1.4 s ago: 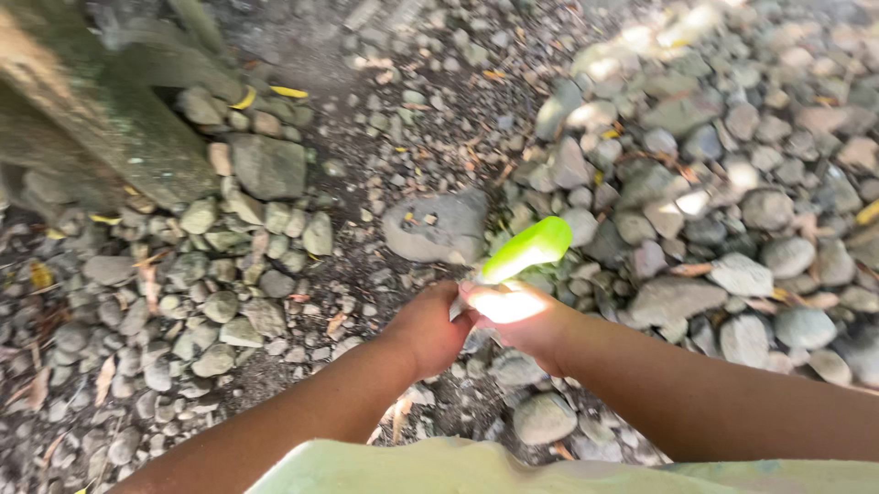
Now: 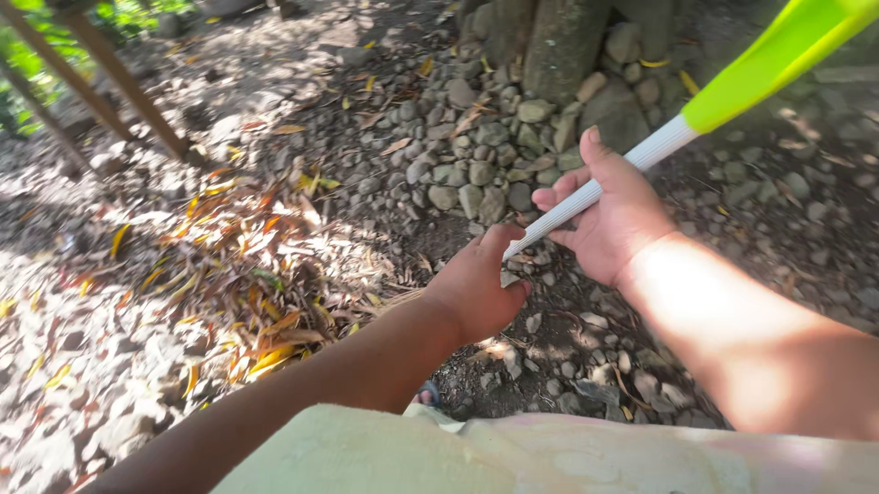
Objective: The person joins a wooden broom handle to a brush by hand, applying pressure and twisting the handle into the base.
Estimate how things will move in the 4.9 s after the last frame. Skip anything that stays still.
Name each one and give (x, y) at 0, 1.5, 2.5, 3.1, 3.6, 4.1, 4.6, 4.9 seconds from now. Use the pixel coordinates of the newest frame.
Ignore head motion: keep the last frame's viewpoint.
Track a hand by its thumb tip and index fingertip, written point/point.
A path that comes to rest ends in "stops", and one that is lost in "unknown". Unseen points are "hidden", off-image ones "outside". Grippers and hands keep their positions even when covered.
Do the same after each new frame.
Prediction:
broom with white ribbed handle and green grip: (570, 207) outside outside outside outside outside (353, 117) (366, 3)
left hand: (528, 287)/(520, 231) outside outside outside outside/(19, 448) (147, 407)/(163, 288) (305, 306)/(350, 233) (360, 144)/(392, 71)

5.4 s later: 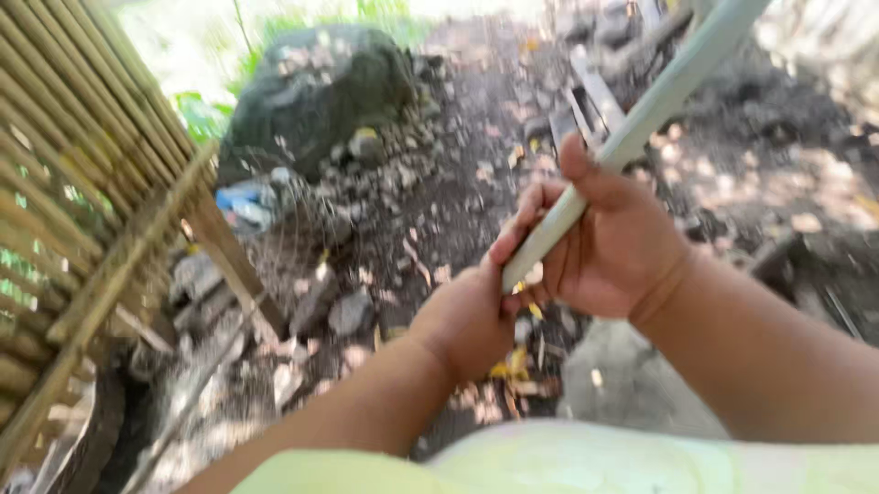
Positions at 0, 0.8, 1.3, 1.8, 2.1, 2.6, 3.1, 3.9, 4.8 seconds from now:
broom with white ribbed handle and green grip: (566, 213) (520, 32) outside outside outside outside outside outside outside
left hand: (509, 302)/(499, 265) (467, 119)/(472, 106) (468, 35)/(471, 23) outside outside outside outside outside outside
right hand: (581, 140)/(540, 218) (487, 20)/(480, 45) outside outside outside outside outside outside outside

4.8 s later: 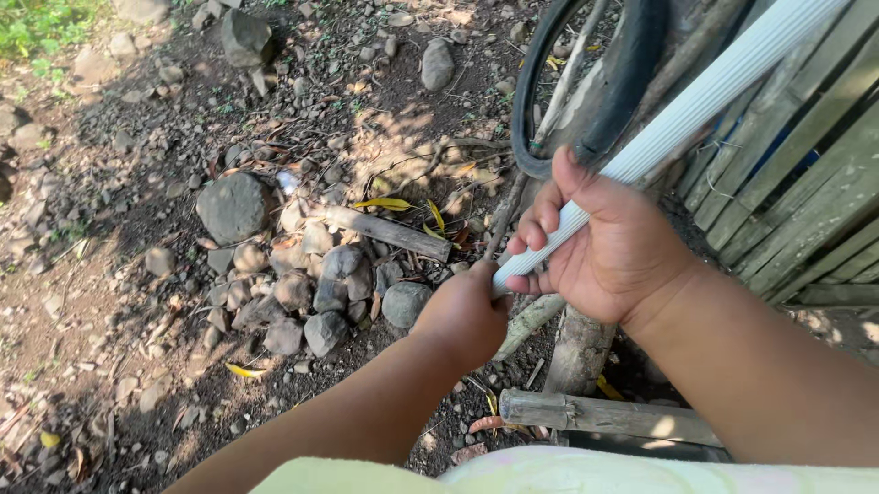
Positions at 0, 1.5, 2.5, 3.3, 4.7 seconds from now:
broom with white ribbed handle and green grip: (570, 220) (654, 154) (591, 239) (572, 236) (588, 248)
left hand: (504, 298)/(494, 285) (561, 252)/(545, 248) (521, 316)/(507, 309) (523, 314)/(519, 306) (517, 321)/(518, 284)
right hand: (575, 150)/(563, 222) (598, 144)/(593, 194) (533, 233)/(531, 268) (519, 231)/(519, 256) (527, 259)/(529, 271)

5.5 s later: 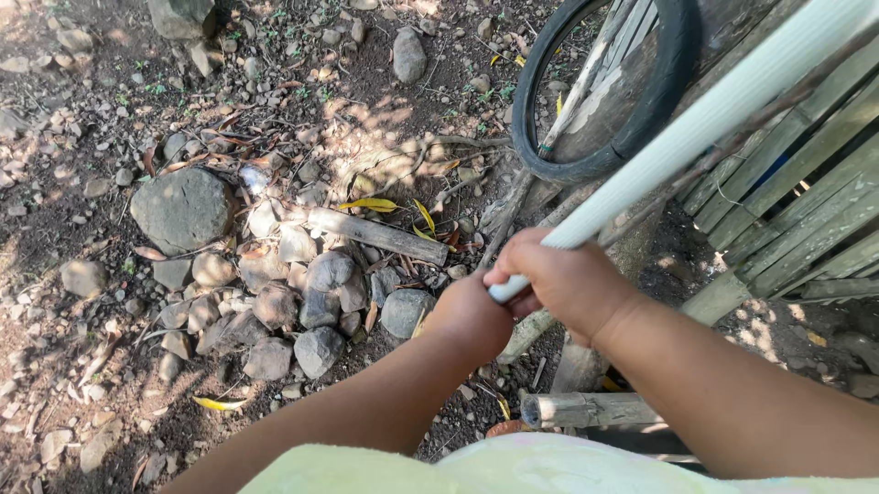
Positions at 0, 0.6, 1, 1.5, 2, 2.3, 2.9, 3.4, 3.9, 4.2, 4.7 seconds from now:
broom with white ribbed handle and green grip: (569, 236) (581, 264) (640, 203) (624, 222) (592, 260) (607, 227) (545, 263) (549, 222) (558, 241) (594, 208) (618, 236)
left hand: (505, 311)/(503, 288) (519, 335)/(506, 335) (558, 297)/(554, 289) (544, 332)/(535, 326) (529, 326)/(529, 322) (531, 328)/(528, 321) (503, 340)/(505, 331) (493, 303)/(497, 292) (491, 346)/(491, 337) (517, 290)/(518, 281) (532, 325)/(526, 322)
right hand: (510, 259)/(499, 273) (519, 284)/(511, 302) (577, 229)/(563, 247) (566, 254)/(559, 270) (534, 275)/(529, 292) (551, 261)/(545, 276) (494, 287)/(494, 305) (492, 228)/(494, 255) (498, 255)/(503, 283) (526, 214)/(528, 244) (554, 247)/(558, 272)

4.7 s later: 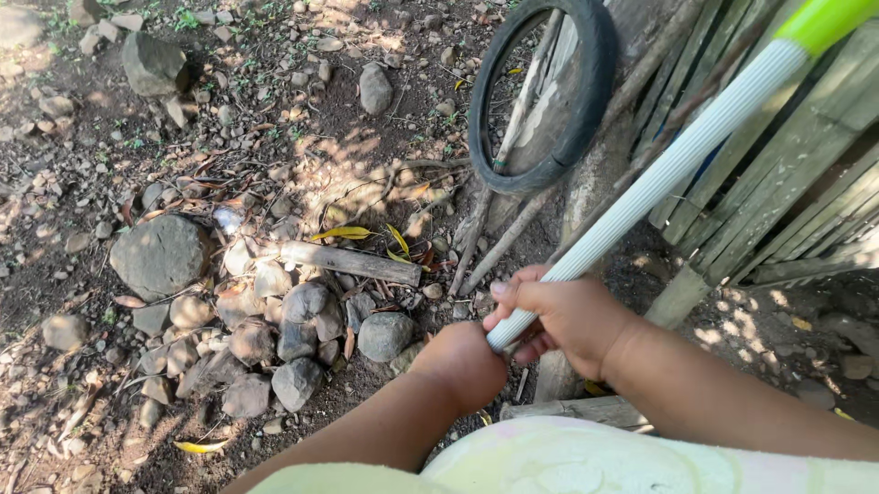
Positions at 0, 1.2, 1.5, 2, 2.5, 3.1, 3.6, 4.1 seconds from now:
broom with white ribbed handle and green grip: (566, 270) (509, 261) (476, 217) (434, 281) (427, 205) (431, 268) (432, 314) (441, 247)
left hand: (496, 363)/(492, 360) (500, 351)/(484, 351) (464, 315)/(459, 316) (418, 374)/(412, 376) (406, 302)/(405, 305) (388, 366)/(387, 365) (400, 376)/(398, 375) (408, 312)/(406, 317)
right hand: (501, 287)/(507, 312) (451, 279)/(465, 311) (421, 246)/(430, 274) (382, 303)/(383, 334) (357, 202)/(369, 256) (376, 276)/(375, 308) (362, 321)/(362, 347) (389, 250)/(397, 273)

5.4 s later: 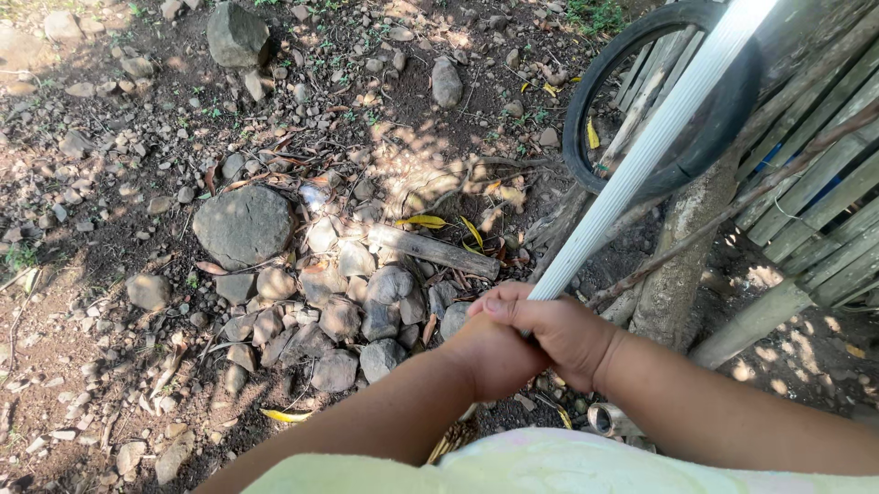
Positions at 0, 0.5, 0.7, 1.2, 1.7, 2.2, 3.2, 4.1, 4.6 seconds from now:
broom with white ribbed handle and green grip: (552, 283) (570, 244) (554, 298) (589, 253) (556, 315) (564, 261) (616, 260) (632, 301) (663, 231)
left hand: (547, 348)/(558, 325) (546, 319)/(555, 304) (537, 374)/(550, 357) (564, 322)/(573, 306) (529, 390)/(543, 379) (546, 327)/(551, 317) (581, 326)/(588, 320) (598, 353)/(603, 347) (630, 300)/(610, 283)
right hand: (493, 304)/(474, 315) (506, 256)/(486, 275) (493, 323)/(479, 331) (528, 267)/(502, 274) (496, 333)/(475, 341) (505, 284)/(485, 290) (586, 284)/(563, 284) (601, 304)/(581, 314) (621, 225)/(610, 261)

